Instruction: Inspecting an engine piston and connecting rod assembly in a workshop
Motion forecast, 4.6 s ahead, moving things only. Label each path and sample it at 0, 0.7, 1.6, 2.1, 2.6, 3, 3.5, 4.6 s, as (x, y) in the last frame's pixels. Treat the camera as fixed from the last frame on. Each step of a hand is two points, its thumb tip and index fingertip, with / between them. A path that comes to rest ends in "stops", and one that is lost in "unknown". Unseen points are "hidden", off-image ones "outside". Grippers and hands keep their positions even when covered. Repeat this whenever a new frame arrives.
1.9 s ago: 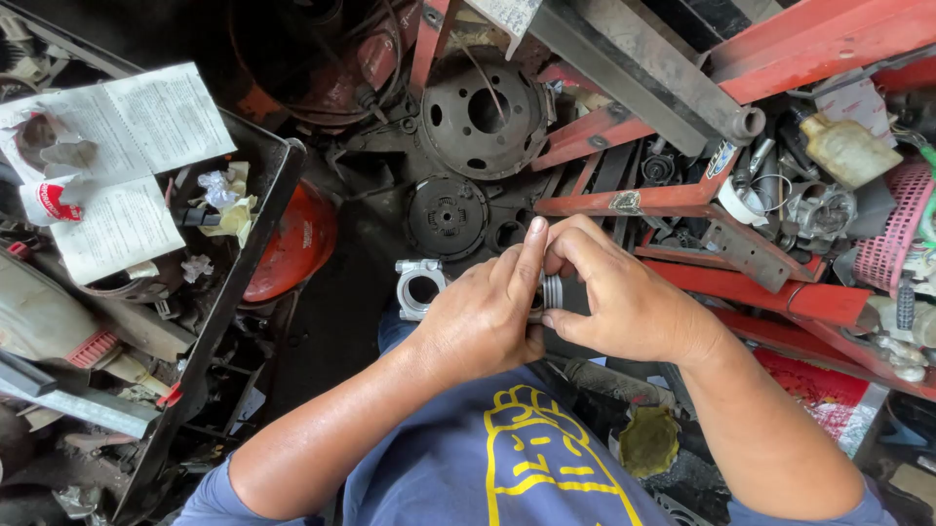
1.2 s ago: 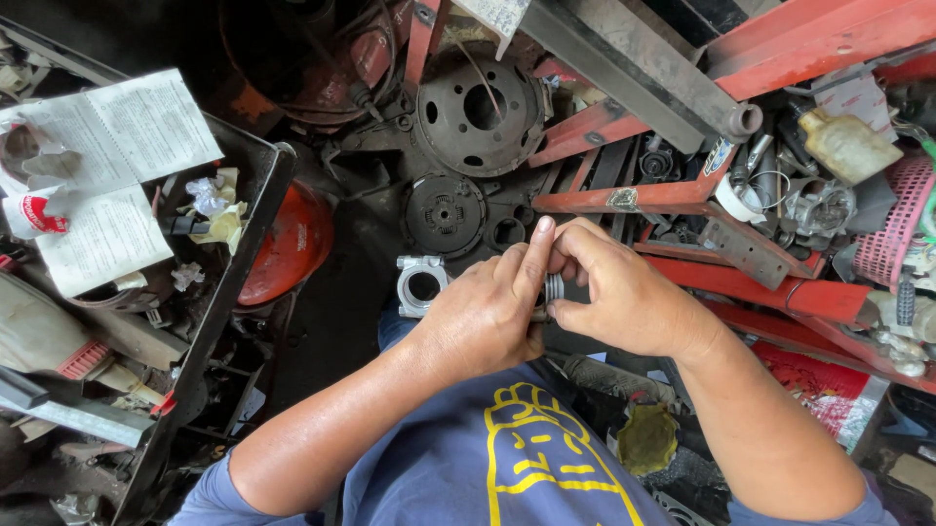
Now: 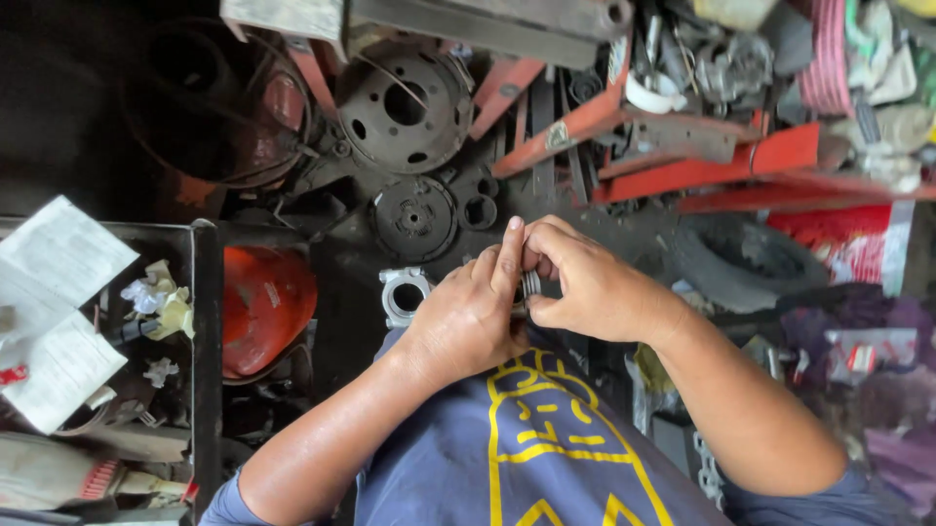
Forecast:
silver piston with connecting rod: (526, 288) (540, 334) (599, 347) (574, 330) (556, 319) (551, 318) (542, 303) (531, 309)
left hand: (515, 327)/(512, 222) (542, 377)/(529, 271) (598, 385)/(621, 285) (580, 363)/(591, 287) (568, 355)/(542, 247) (559, 350)/(539, 245) (546, 334)/(525, 228) (551, 353)/(511, 253)
right hand: (530, 305)/(532, 271) (550, 345)/(545, 317) (602, 366)/(604, 324) (564, 304)/(582, 305) (555, 291)/(562, 287) (561, 296)/(551, 285) (561, 326)/(553, 284) (536, 354)/(539, 261)

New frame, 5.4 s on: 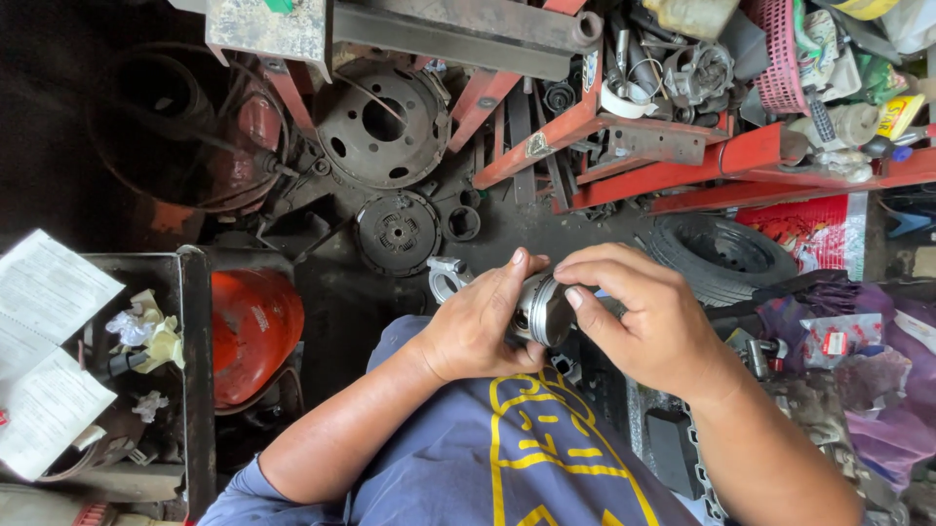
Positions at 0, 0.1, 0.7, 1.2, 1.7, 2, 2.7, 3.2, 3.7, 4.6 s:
silver piston with connecting rod: (537, 310) (535, 312) (539, 317) (542, 318) (544, 323) (548, 324) (548, 292) (573, 310) (549, 307) (550, 289)
left hand: (541, 339)/(521, 249) (541, 345)/(515, 249) (545, 349)/(524, 242) (537, 342)/(538, 245) (538, 344)/(546, 247) (539, 346)/(551, 250) (541, 289)/(582, 237) (537, 291)/(612, 284) (510, 292)/(588, 284) (565, 282)/(583, 267)
right hand: (574, 290)/(556, 277) (574, 284)/(557, 278) (571, 291)/(561, 283) (567, 296)/(557, 293) (564, 294)/(556, 298) (569, 297)/(560, 302) (621, 276)/(614, 252) (619, 309)/(620, 295) (601, 309)/(598, 298) (535, 339)/(551, 295)

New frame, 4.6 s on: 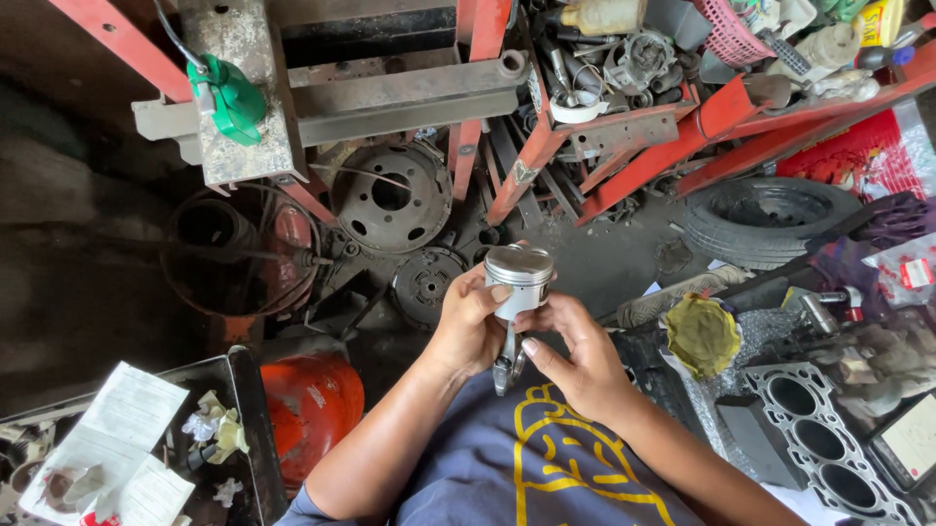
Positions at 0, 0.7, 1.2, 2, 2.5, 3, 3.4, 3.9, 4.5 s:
silver piston with connecting rod: (516, 295) (568, 331) (643, 367) (860, 514) (803, 470) (870, 504) outside outside outside
left hand: (514, 284)/(532, 267) (571, 368)/(567, 258) (627, 400)/(668, 315) (844, 508)/(906, 512) (823, 479)/(809, 452) (869, 518)/(878, 479) outside outside outside
right hand: (525, 346)/(530, 301) (569, 360)/(588, 302) (643, 399)/(679, 351) (778, 489)/(789, 450) (737, 489)/(733, 458) (751, 494)/(742, 463) outside/(765, 493) outside outside

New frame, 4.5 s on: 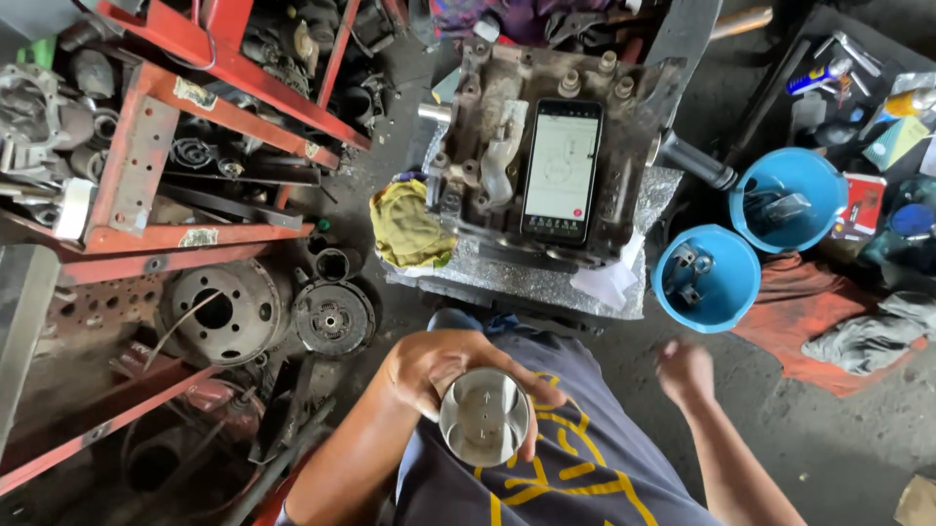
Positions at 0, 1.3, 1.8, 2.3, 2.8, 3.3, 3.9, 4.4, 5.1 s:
silver piston with connecting rod: (484, 416) (456, 368) (496, 343) (518, 368) (509, 422) (459, 495) outside outside outside
left hand: (440, 424)/(559, 393) (410, 369)/(529, 352) (428, 310)/(558, 335) (477, 363)/(603, 375) (458, 434)/(588, 413) (412, 522)/(530, 464) outside/(453, 517) outside outside
right hand: (669, 346)/(661, 364) (623, 209)/(618, 178) (681, 390)/(672, 412) (606, 413)/(596, 424) (593, 374)/(591, 369) (635, 367)/(628, 353) (605, 356)/(601, 343) (548, 397)/(552, 387) (549, 431)/(547, 428)

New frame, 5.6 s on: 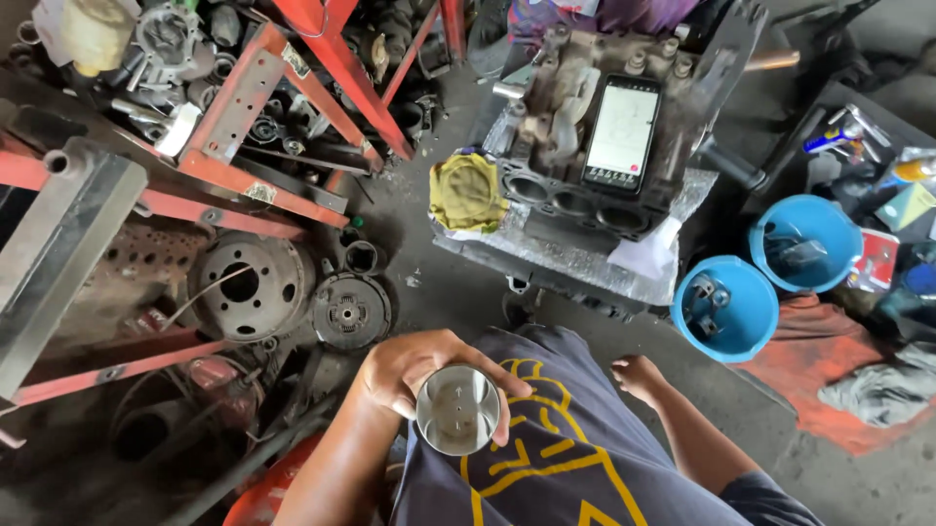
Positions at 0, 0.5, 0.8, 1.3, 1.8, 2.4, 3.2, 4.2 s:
silver piston with connecting rod: (458, 409) (582, 355) (602, 336) (578, 330) (459, 391) (322, 449) (481, 324) (357, 396)
left hand: (406, 416)/(526, 391) (553, 367)/(637, 344) (570, 355)/(662, 319) (540, 350)/(639, 312) (410, 416)/(521, 362) (266, 468)/(392, 423) (439, 346)/(499, 325) (318, 420)/(377, 324)
right hand: (619, 388)/(609, 371) (657, 364)/(641, 347) (648, 373)/(645, 364) (640, 327)/(646, 333) (566, 335)/(568, 338) (476, 372)/(471, 360) (578, 322)/(574, 308) (416, 347)/(392, 310)

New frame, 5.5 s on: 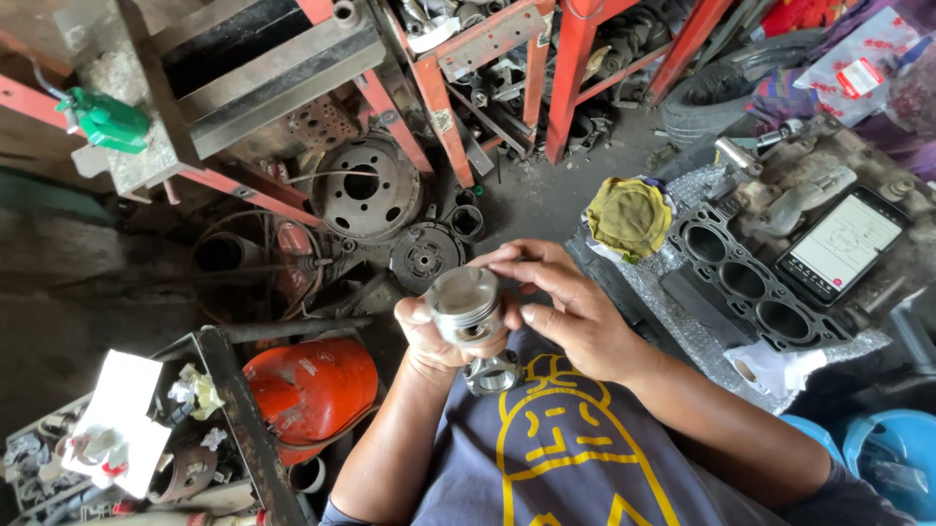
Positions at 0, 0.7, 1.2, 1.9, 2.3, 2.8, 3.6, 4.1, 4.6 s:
silver piston with connecting rod: (471, 319) (491, 312) (477, 319) (471, 317) (480, 317) (488, 319) stops
left hand: (421, 320)/(514, 248) (471, 312)/(507, 244) (467, 316)/(495, 272) (465, 311)/(488, 278) (474, 311)/(497, 281) (483, 314)/(506, 284) (477, 321)/(503, 287) (479, 317)/(501, 284) (480, 315)/(497, 278)
right hand: (526, 312)/(496, 265) (511, 298)/(474, 245) (494, 328)/(452, 288) (493, 317)/(450, 287) (504, 317)/(461, 288) (517, 323)/(474, 291) (494, 320)/(475, 290) (485, 317)/(483, 290) (481, 304)/(483, 284)

